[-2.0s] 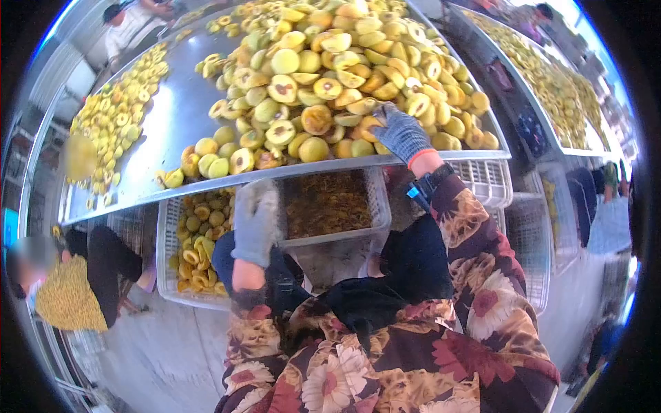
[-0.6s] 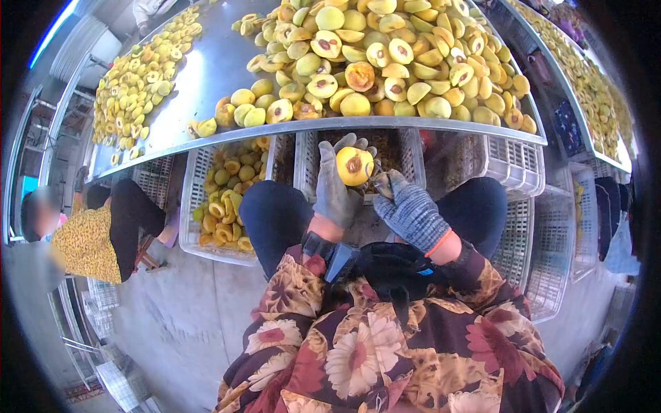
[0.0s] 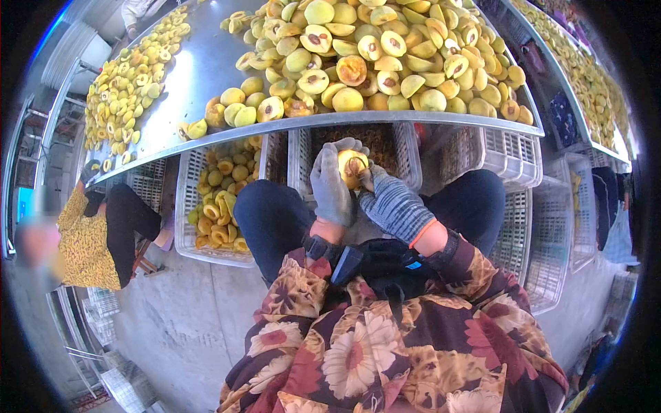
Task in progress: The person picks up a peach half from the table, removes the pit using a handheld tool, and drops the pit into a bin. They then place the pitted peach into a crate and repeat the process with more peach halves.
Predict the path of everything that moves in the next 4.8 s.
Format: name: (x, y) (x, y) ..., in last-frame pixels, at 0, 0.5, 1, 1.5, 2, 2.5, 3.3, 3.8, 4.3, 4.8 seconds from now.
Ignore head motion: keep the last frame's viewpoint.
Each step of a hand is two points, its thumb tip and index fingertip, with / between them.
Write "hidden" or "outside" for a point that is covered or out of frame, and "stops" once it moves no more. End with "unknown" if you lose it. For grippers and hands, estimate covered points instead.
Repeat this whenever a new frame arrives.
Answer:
metal pitting tool with wooden handle: (365, 178) (360, 188) (356, 192) (361, 185) (395, 173) (374, 175) (401, 174) (394, 146) (368, 168) (362, 169)
golden yellow peach half: (352, 167) (349, 172) (350, 173) (357, 165) (334, 144) hidden hidden hidden hidden hidden
pale yellow-green peach half: (314, 82) (314, 82) (314, 82) (314, 82) (314, 82) (314, 82) (322, 74) (360, 144) (349, 153) (347, 156)
left hand: (324, 147)/(351, 144) (320, 148)/(350, 150) (322, 145)/(355, 154) (334, 133)/(363, 147) (305, 121)/(328, 117) (262, 135)/(250, 129) (332, 90)/(313, 57) (344, 144)/(367, 121) (335, 137)/(353, 128) (329, 144)/(346, 133)
right hand: (359, 193)/(369, 175) (355, 206)/(358, 197) (354, 214)/(354, 209) (370, 198)/(362, 208) (390, 185)/(390, 178) (371, 188)/(379, 172) (393, 183)/(402, 174) (381, 154)/(376, 152) (363, 183)/(375, 165) (355, 188)/(361, 170)

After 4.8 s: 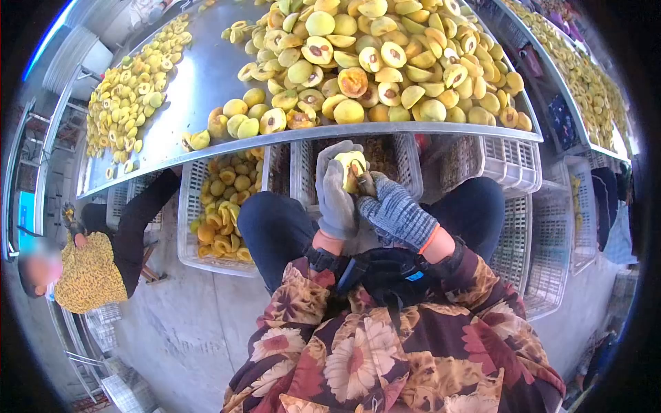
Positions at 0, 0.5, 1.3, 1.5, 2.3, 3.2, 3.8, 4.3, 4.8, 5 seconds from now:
metal pitting tool with wooden handle: (365, 182) (363, 183) (364, 196) (361, 196) (354, 198) (364, 204) (382, 178) (374, 175) (384, 174) (364, 152)
pale yellow-green peach half: (350, 169) (349, 170) (351, 183) (348, 183) (348, 178) (361, 182) (329, 180) (205, 186) hidden hidden
peach pit with yellow flesh: hidden hidden hidden hidden hidden hidden (372, 170) (364, 167) (371, 170) (359, 162)
left hand: (333, 158)/(349, 146) (347, 158)/(347, 145) (336, 160)/(356, 160) (322, 155)/(356, 162) (323, 161)/(350, 158) (346, 157)/(365, 164) (303, 159)/(334, 161) (192, 173)/(195, 172) (368, 181)/(371, 165) (359, 175)/(359, 153)
right hand: (358, 200)/(363, 182) (355, 202)/(358, 176) (360, 215)/(366, 191) (357, 214)/(365, 193) (348, 217)/(343, 204) (356, 220)/(360, 212) (382, 189)/(388, 173) (381, 187)/(384, 173) (392, 187)/(391, 175) (403, 189)/(406, 178)

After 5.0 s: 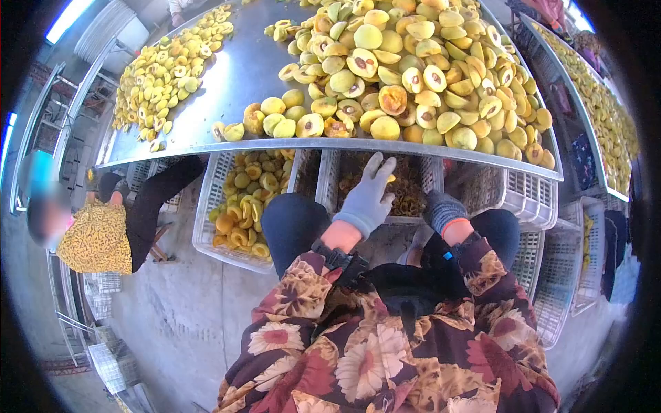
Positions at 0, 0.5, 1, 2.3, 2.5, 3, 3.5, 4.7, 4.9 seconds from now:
metal pitting tool with wooden handle: (395, 170) (352, 114) (348, 106) (445, 184) (449, 186) (447, 184) (440, 179) (422, 192) (424, 187)
ragged orange peach half: (338, 128) (338, 128) (339, 125) (405, 166) (411, 166) (415, 174) (406, 177) (377, 173) (382, 166)
left hand: (388, 191)/(392, 171) (349, 177)/(353, 171) (336, 171)/(345, 168) (406, 177)/(401, 151) (406, 170)/(408, 152) (413, 179)/(415, 158) (407, 189)/(407, 166) (380, 195)/(377, 151) (383, 188)/(388, 146)
right hand: (426, 210)/(430, 200) (352, 125)/(363, 121) (341, 119)/(355, 127) (432, 195)/(430, 191) (435, 194)/(432, 188) (431, 188)/(430, 181) (428, 190)/(422, 192) (419, 205)/(427, 184) (421, 199)/(431, 179)

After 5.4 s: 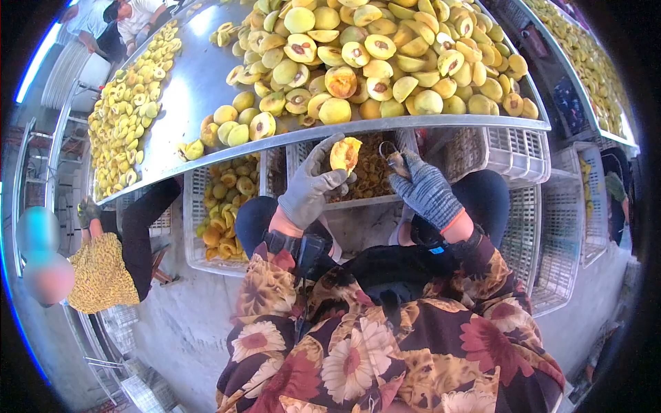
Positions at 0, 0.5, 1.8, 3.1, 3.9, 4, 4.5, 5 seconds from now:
metal pitting tool with wooden handle: (396, 162) (392, 171) (373, 162) (397, 166) (379, 166) (379, 166) (396, 157) (376, 159)
left hand: (345, 176)/(342, 141) (343, 177)/(346, 144) (348, 176)/(349, 145) (335, 172)/(352, 141) (330, 158)/(346, 141) (330, 160)/(345, 140) (333, 166)/(341, 142) (337, 162)/(349, 137)
right hand: (391, 178)/(399, 156) (389, 184)/(395, 165) (386, 158)/(386, 154) (396, 178)/(405, 164) (390, 179)/(392, 160) (391, 178)/(393, 160) (402, 166)/(403, 160) (390, 156)/(389, 151)

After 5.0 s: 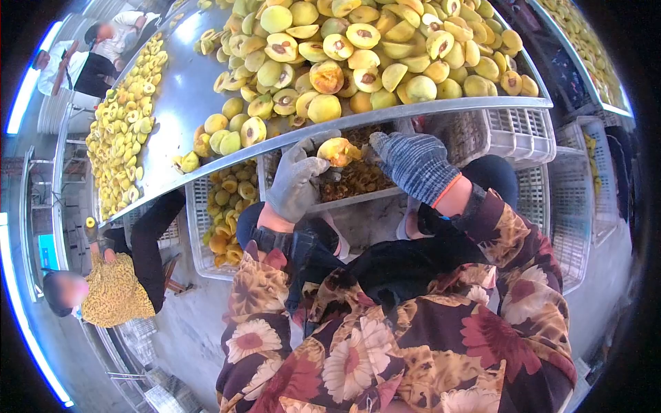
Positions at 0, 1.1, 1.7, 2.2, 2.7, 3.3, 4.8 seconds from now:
metal pitting tool with wooden handle: (370, 155) (371, 155) (372, 147) (368, 154) (366, 158) (362, 166) (357, 164)
ragged orange peach half: (339, 152) (341, 159) (337, 158) (335, 160) (334, 160) (336, 158) (327, 165)
left hand: (325, 164)/(337, 136) (327, 169)/(337, 146) (327, 170)/(336, 139) (329, 179)/(338, 145) (321, 172)/(333, 142) (332, 181)/(334, 140) (323, 186)/(325, 142)
right hand: (384, 150)/(383, 145) (389, 150)/(386, 146) (390, 149)/(389, 138) (387, 152)/(382, 142) (383, 163)/(378, 149) (372, 182)/(375, 158) (368, 175)/(364, 149)

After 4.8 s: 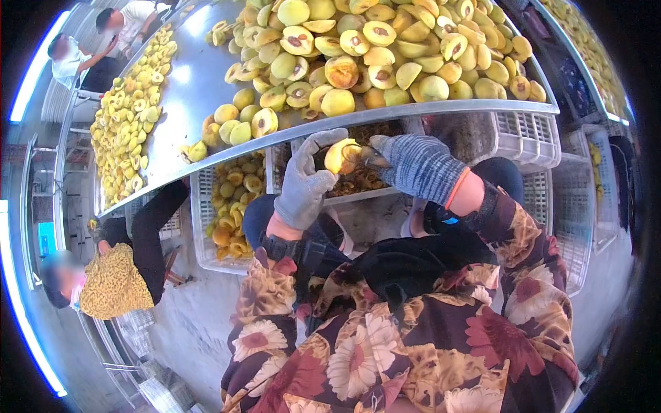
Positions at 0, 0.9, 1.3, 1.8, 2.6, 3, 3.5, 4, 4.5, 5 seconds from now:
metal pitting tool with wooden handle: (371, 158) (396, 153) (377, 172) (379, 178) (365, 189) (363, 195) (362, 206) (362, 211) (354, 206) (390, 171)
ragged orange peach half: (343, 157) (334, 149) (341, 155) (339, 165) (341, 176) (339, 179) (351, 181) (354, 185) (353, 174) (291, 163)
left hand: (339, 177)/(341, 134) (309, 150)/(326, 132) (316, 151)/(342, 141) (303, 153)/(343, 144) (304, 158)/(339, 155) (301, 160)/(340, 158) (315, 144)/(357, 164) (318, 144)/(362, 169) (310, 142)/(355, 156) (252, 151)/(293, 141)
right hand: (382, 169)/(378, 144) (394, 164)/(403, 150) (373, 191)/(379, 164) (373, 195)/(377, 173) (360, 206)/(365, 181) (353, 220)/(348, 191) (353, 227)/(348, 207) (360, 235)/(360, 240) (373, 236)/(356, 241) (397, 180)/(401, 171)

